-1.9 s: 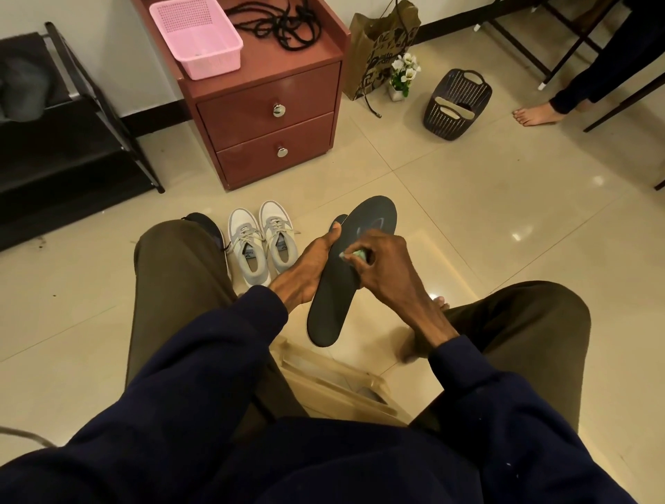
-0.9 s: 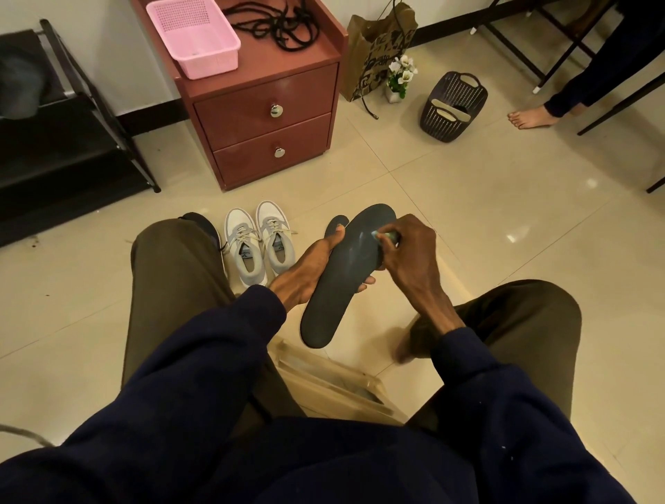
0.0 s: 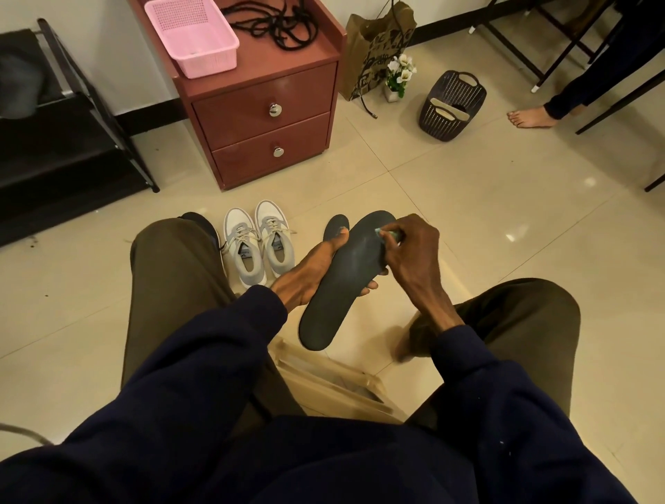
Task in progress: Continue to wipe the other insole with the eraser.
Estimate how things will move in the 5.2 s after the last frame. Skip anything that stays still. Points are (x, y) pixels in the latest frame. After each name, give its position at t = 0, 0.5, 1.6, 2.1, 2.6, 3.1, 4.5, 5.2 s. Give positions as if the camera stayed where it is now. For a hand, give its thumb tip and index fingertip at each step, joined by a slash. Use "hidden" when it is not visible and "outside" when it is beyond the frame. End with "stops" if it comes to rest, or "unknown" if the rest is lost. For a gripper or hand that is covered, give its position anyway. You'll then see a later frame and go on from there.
small teal eraser: (389, 234) (376, 238) (373, 248) (361, 259) (356, 256) (349, 262) (352, 266) (382, 250)
left hand: (348, 229)/(376, 260) (347, 229)/(374, 259) (339, 224)/(366, 248) (338, 225)/(363, 248) (347, 229)/(368, 258) (346, 230)/(365, 257) (339, 226)/(362, 250) (344, 229)/(368, 259)
right hand: (382, 230)/(380, 237) (374, 234)/(374, 239) (363, 250)/(364, 250) (351, 263)/(353, 265) (345, 258)/(348, 260) (343, 257)/(346, 258) (343, 263)/(348, 266) (372, 251)/(373, 256)

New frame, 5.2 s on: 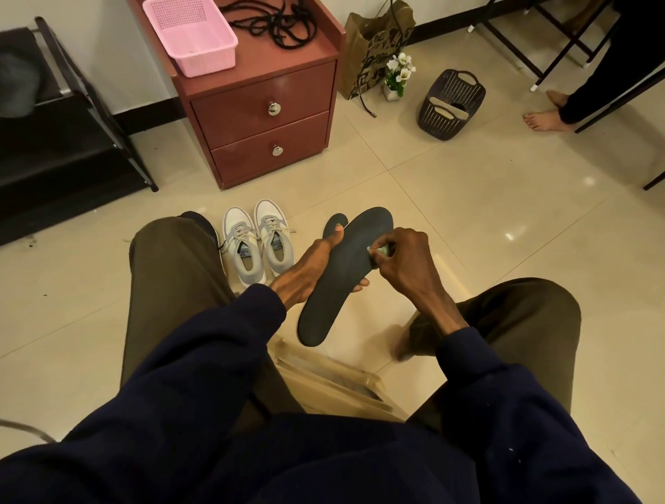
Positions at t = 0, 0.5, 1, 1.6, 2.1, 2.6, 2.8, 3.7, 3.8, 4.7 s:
small teal eraser: (381, 249) (383, 246) (364, 250) (396, 235) (403, 238) (393, 238) (372, 240) (374, 250) (347, 276) (378, 246)
left hand: (343, 228)/(367, 258) (345, 229)/(369, 260) (348, 230)/(370, 261) (350, 233)/(376, 263) (351, 233)/(376, 264) (349, 232)/(372, 261) (346, 229)/(370, 257) (340, 226)/(366, 250) (337, 224)/(359, 244) (339, 223)/(368, 248)
right hand: (371, 250)/(372, 255) (371, 248)/(374, 252) (353, 249)/(355, 251) (386, 233)/(385, 237) (389, 235)/(387, 240) (381, 237)/(380, 241) (362, 238)/(364, 242) (359, 258)/(357, 259) (339, 279)/(336, 278) (369, 251)/(367, 251)

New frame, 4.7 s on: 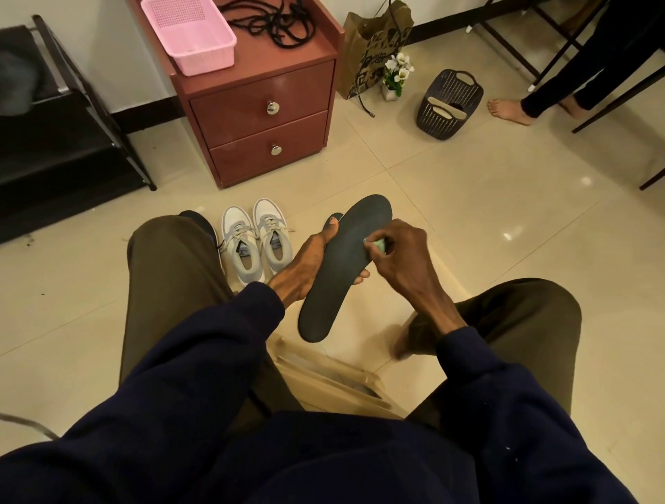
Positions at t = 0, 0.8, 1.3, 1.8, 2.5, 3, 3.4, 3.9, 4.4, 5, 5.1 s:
dark insole with white underside: (341, 266) (346, 284) (347, 284) (347, 284) (342, 276) (340, 272) (344, 287) (341, 285) (342, 281) (343, 247) (344, 242)
small teal eraser: (377, 244) (399, 227) (397, 230) (396, 233) (373, 248) (369, 249) (393, 236) (382, 240) (377, 244) (341, 268) (340, 263)
left hand: (338, 221)/(367, 246) (352, 234)/(377, 267) unknown
right hand: (368, 248)/(366, 249) (395, 226)/(390, 228) unknown

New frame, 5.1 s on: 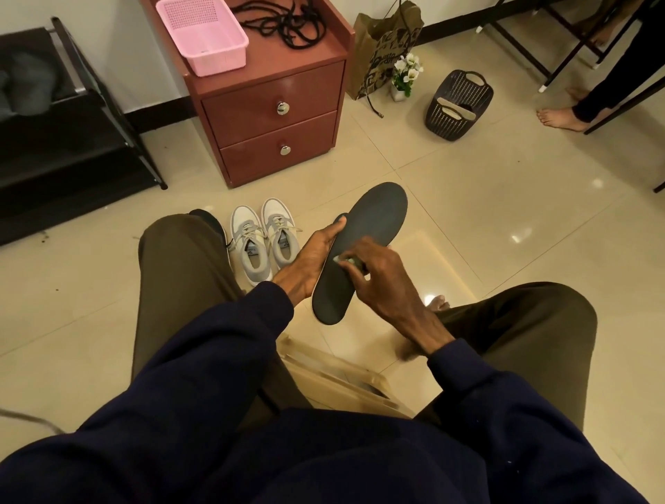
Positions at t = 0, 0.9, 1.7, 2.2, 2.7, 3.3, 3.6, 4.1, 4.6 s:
dark insole with white underside: (353, 241) (342, 231) (347, 247) (365, 269) (335, 228) (325, 224) (352, 210) (326, 200) (327, 205)
small teal eraser: (349, 262) (333, 289) (370, 243) (428, 220) (356, 250) (327, 270) (346, 249) (341, 263) (342, 261)
left hand: (348, 222)/(368, 233) (327, 205)/(359, 222) (352, 231)/(355, 225) (371, 254)/(379, 241) (337, 224)/(343, 223) (327, 216)/(340, 228) (337, 195)/(368, 219) (307, 195)/(351, 204) (309, 198)/(350, 206)
right hand: (343, 262)/(344, 257) (331, 284)/(332, 280) (363, 239)/(366, 237) (423, 212)/(423, 212) (353, 244)/(354, 241) (322, 270)/(321, 261) (341, 248)/(341, 246) (347, 257)/(343, 256) (344, 257)/(342, 256)

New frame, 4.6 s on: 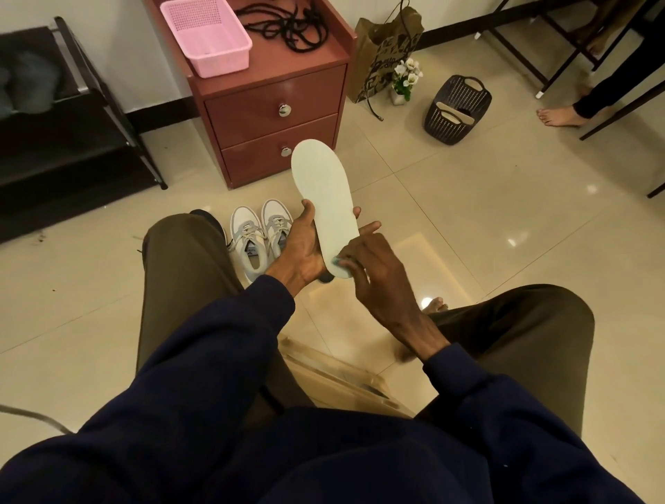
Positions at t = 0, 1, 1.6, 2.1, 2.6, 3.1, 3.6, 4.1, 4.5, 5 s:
dark insole with white underside: (330, 207) (361, 241) (356, 246) (348, 269) (353, 282) (356, 290) (360, 285) (356, 264) (356, 256) (361, 225)
small teal eraser: (345, 262) (397, 237) (370, 259) (365, 263) (381, 246) (407, 232) (425, 234) (398, 238) (394, 240) (366, 252)
left hand: (312, 200)/(352, 208) (354, 228)/(376, 241) (351, 228)/(375, 242) (354, 229)/(378, 249) (367, 243)/(383, 259) (375, 257)/(388, 268) (374, 253)/(390, 266) (355, 227)/(377, 243) (353, 223)/(374, 238) (350, 223)/(369, 235)
right hand: (347, 258)/(345, 257) (390, 234)/(389, 232) (362, 259)/(362, 257) (357, 263)/(357, 262) (369, 245)/(369, 245) (402, 230)/(399, 232) (419, 229)/(416, 229) (385, 242)/(382, 241) (381, 241)/(380, 238) (360, 251)/(360, 247)

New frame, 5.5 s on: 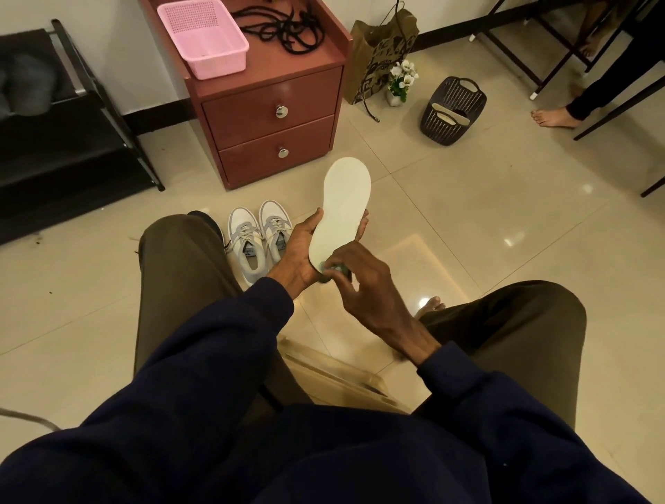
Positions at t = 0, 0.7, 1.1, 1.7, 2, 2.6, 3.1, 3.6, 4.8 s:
dark insole with white underside: (340, 215) (369, 240) (365, 242) (365, 245) (364, 248) (359, 254) (357, 251) (324, 236) (321, 233)
small teal eraser: (334, 269) (397, 232) (388, 239) (389, 257) (393, 264) (378, 262) (376, 265) (369, 265) (358, 270)
left hand: (332, 213)/(357, 221) (362, 236)/(375, 240) (360, 237)/(371, 243) (360, 256)/(361, 233) (354, 257)/(359, 242) (347, 264)/(352, 252) (346, 262)/(350, 251) (311, 247)/(316, 235) (322, 252)/(318, 239)
right hand: (331, 268)/(331, 264) (394, 229)/(393, 228) (381, 237)/(381, 235) (384, 252)/(383, 252) (392, 258)/(391, 257) (378, 257)/(379, 258) (376, 259)/(377, 261) (368, 260)/(369, 261) (357, 265)/(358, 267)

